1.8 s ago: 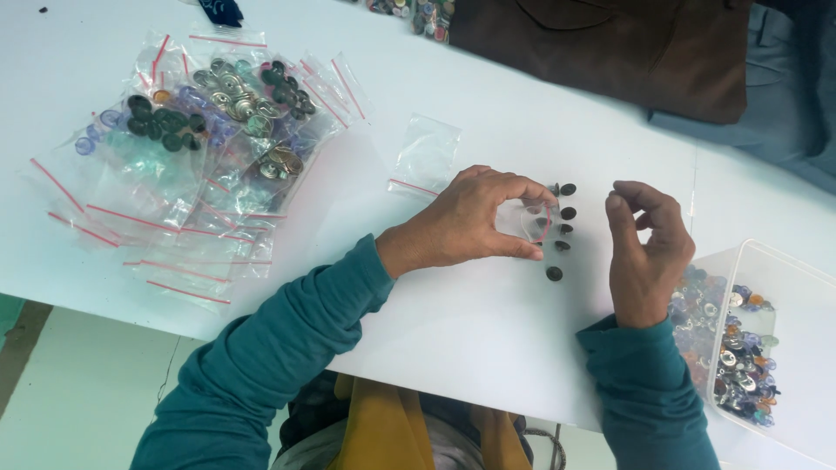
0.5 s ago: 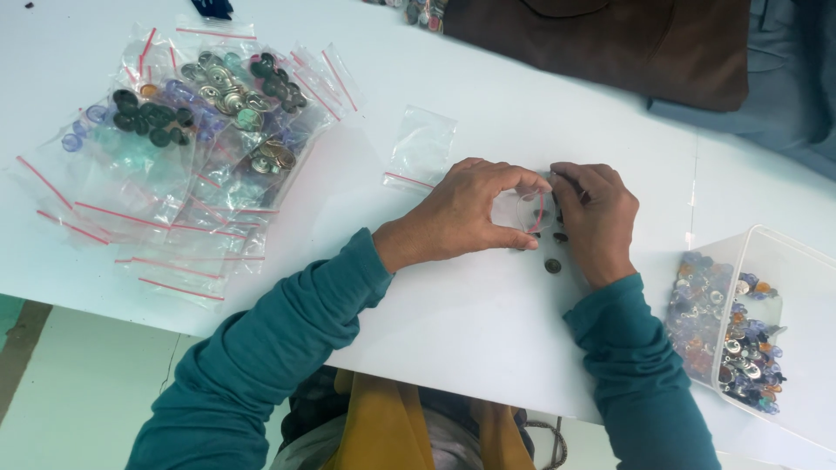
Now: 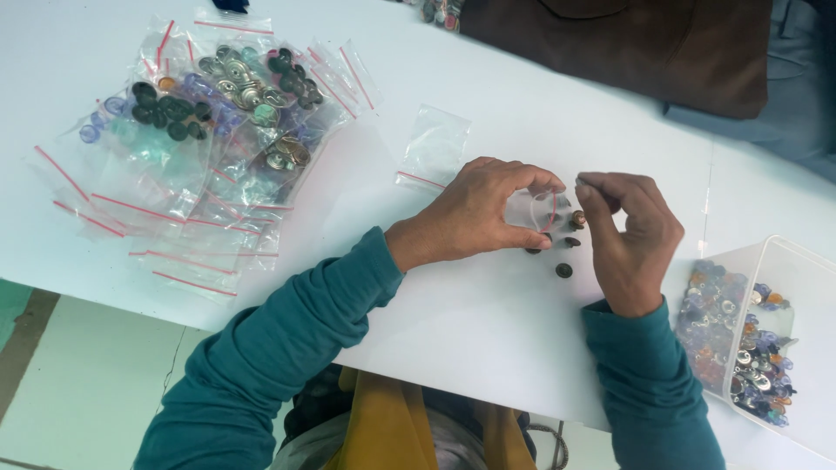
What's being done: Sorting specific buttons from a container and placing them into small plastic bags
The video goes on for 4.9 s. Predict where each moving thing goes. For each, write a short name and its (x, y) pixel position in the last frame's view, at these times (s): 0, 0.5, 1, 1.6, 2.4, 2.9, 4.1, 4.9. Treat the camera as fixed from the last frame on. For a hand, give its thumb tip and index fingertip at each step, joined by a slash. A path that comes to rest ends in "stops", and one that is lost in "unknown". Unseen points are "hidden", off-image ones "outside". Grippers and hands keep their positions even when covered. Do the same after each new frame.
dark round metal button: (572, 242) (572, 242) (572, 242) (572, 242) (572, 242) (572, 242) hidden (570, 225)
right hand: (581, 184)/(584, 176) (568, 214)/(568, 200) (592, 201)/(600, 189) (573, 213)/(574, 195) (584, 211)/(600, 208) (574, 218)/(580, 211) (579, 232)/(580, 222) (570, 233)/(573, 215)

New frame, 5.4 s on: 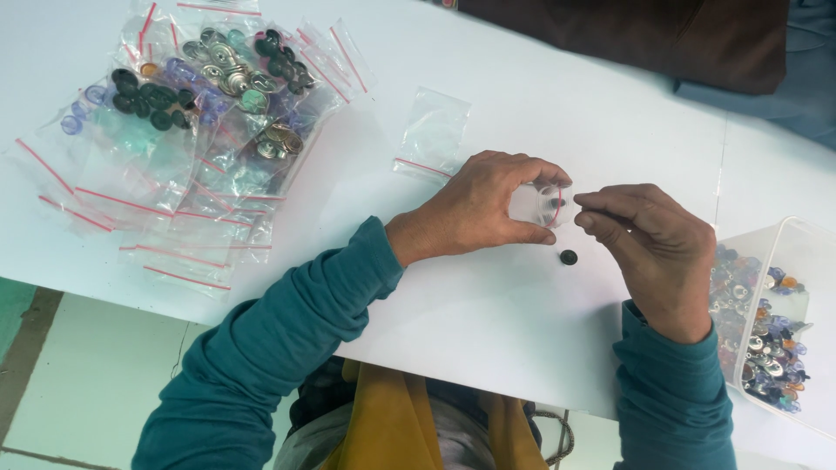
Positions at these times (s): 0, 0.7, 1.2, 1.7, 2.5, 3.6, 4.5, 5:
dark round metal button: (556, 202) (556, 202) (576, 205) (600, 209) hidden hidden hidden hidden
dark round metal button: (568, 256) (568, 256) (568, 256) (568, 256) (568, 256) (565, 250) (587, 224) (579, 224)
right hand: (581, 218)/(584, 203) (556, 234)/(552, 212) (565, 219)/(562, 205) (596, 217)/(598, 203) (577, 223)/(579, 206) (535, 258)/(537, 238) (586, 238)/(587, 218) (577, 240)/(577, 217)

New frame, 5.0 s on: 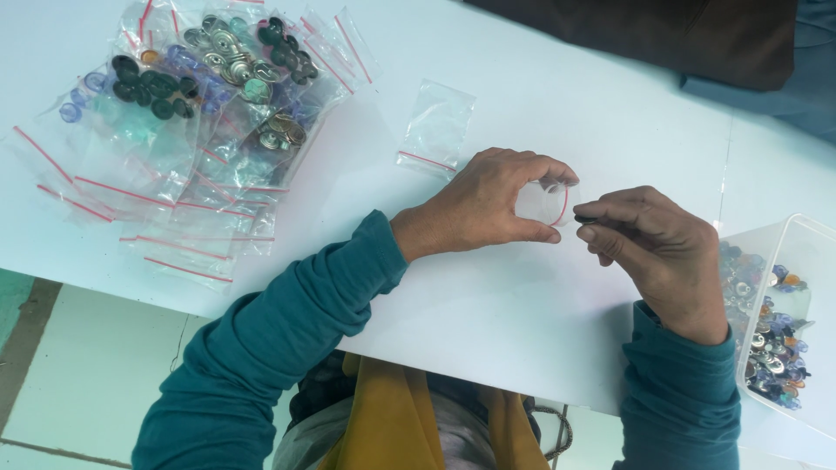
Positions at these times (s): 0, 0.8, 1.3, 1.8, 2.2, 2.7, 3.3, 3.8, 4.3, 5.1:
small clear zip bag with red seal: (543, 202) (545, 205) (550, 201) (543, 195) (541, 208) (591, 191) (599, 175) (606, 173) (611, 188) (599, 166)
left hand: (560, 243)/(574, 182) (559, 246)/(573, 186) (568, 243)/(586, 176) (563, 200)/(579, 148) (563, 179)/(587, 155) (566, 232)/(588, 185) (563, 195)/(570, 189) (568, 214)/(562, 200) (571, 225)/(560, 214) (561, 191)/(569, 180)
right hand: (582, 234)/(582, 211) (587, 228)/(588, 210) (616, 197)/(617, 179) (556, 214)/(580, 149) (547, 207)/(554, 189) (606, 197)/(606, 184) (583, 200)/(586, 183) (595, 194)/(589, 192) (586, 198)/(584, 204) (579, 208)/(588, 180)

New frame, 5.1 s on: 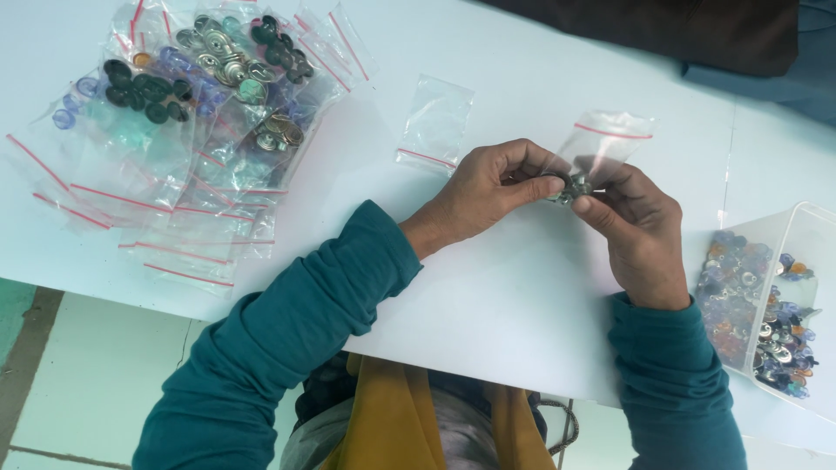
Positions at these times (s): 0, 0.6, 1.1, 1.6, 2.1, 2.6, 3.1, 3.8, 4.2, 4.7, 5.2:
small clear zip bag with red seal: (597, 159) (594, 170) (600, 175) (595, 164) (590, 196) (585, 214) (589, 177) (587, 183) (586, 183) (579, 188) (576, 191)
left hand: (558, 186)/(567, 174) (566, 195)/(561, 192) (571, 197)/(569, 188) (565, 203)/(562, 193) (566, 228)/(547, 229) (567, 239)/(547, 234) (569, 202)/(564, 198) (564, 197)/(561, 193) (570, 194)/(570, 184) (570, 196)/(560, 196) (582, 209)/(578, 183)
right hand: (578, 202)/(586, 173) (570, 195)/(573, 193) (563, 198)/(567, 194) (580, 189)/(581, 186) (568, 198)/(573, 188) (563, 204)/(567, 198) (590, 180)/(587, 172) (577, 190)/(583, 181) (588, 194)/(591, 179) (579, 189)/(583, 189) (591, 189)/(592, 185)

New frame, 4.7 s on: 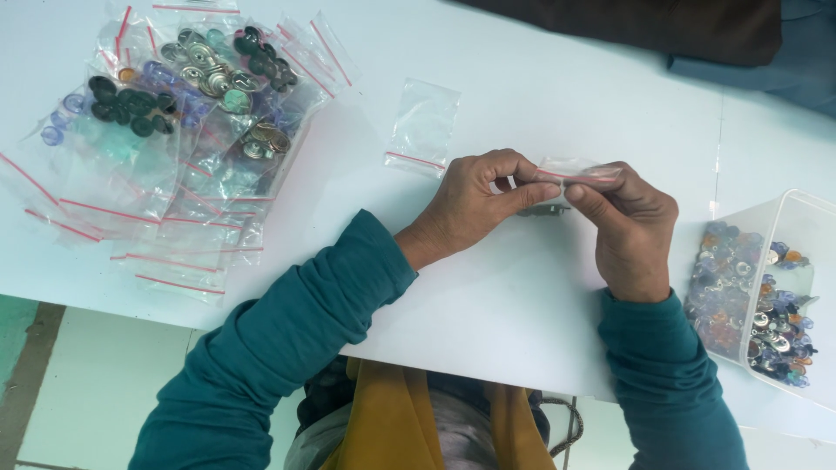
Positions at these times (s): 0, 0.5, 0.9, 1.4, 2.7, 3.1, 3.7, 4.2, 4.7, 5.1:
small clear zip bag with red seal: (566, 184) (561, 187) (566, 186) (567, 186) (559, 190) (557, 190) (559, 175) (552, 180) (544, 189) (504, 204)
left hand: (555, 192)/(546, 193) (567, 204)/(562, 179) (555, 185)/(550, 185) (554, 182)/(554, 176) (550, 169)/(551, 165) (549, 168)/(549, 168) (549, 183)/(544, 176) (549, 190)/(541, 178) (532, 173)/(537, 161) (443, 278)/(467, 249)
right hand: (566, 185)/(570, 185) (577, 184)/(579, 181) (591, 183)/(588, 182) (588, 176)/(584, 175) (501, 212)/(506, 207) (497, 210)/(503, 208) (524, 197)/(524, 195) (539, 183)/(537, 180) (547, 198)/(544, 188) (507, 213)/(498, 200)

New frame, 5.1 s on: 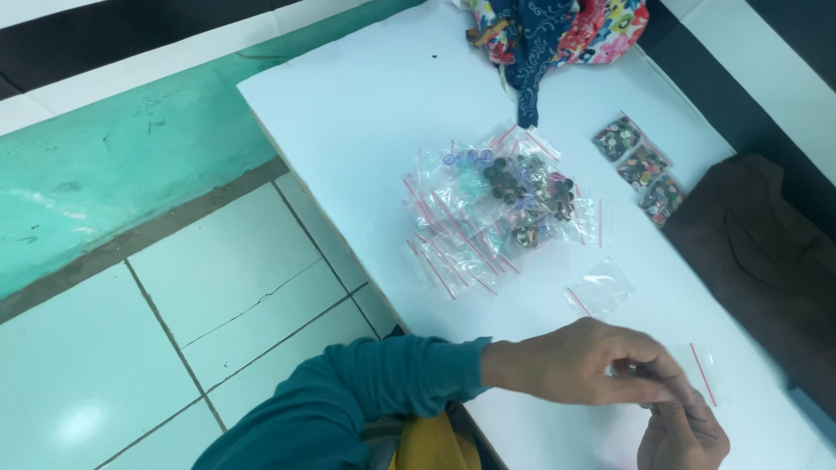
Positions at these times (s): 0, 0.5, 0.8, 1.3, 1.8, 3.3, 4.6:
small clear zip bag with red seal: (686, 379) (645, 252) (623, 171) (537, 167) (534, 174) stops
pile of zip bags filled with buttons: (496, 209) (496, 209) (496, 209) (496, 209) (508, 226) (497, 226) (503, 221)
left hand: (665, 395)/(690, 391) (486, 208)/(502, 180) (506, 242)/(522, 176) (527, 185)/(551, 149) (535, 233)/(544, 181) (436, 200)/(425, 166) (470, 149)/(487, 146)
right hand: (658, 382)/(650, 368) (647, 259)/(640, 242) (632, 175)/(627, 161) (522, 220)/(524, 190) (600, 233)/(613, 266) (499, 225)/(491, 184) (519, 283)/(534, 189)

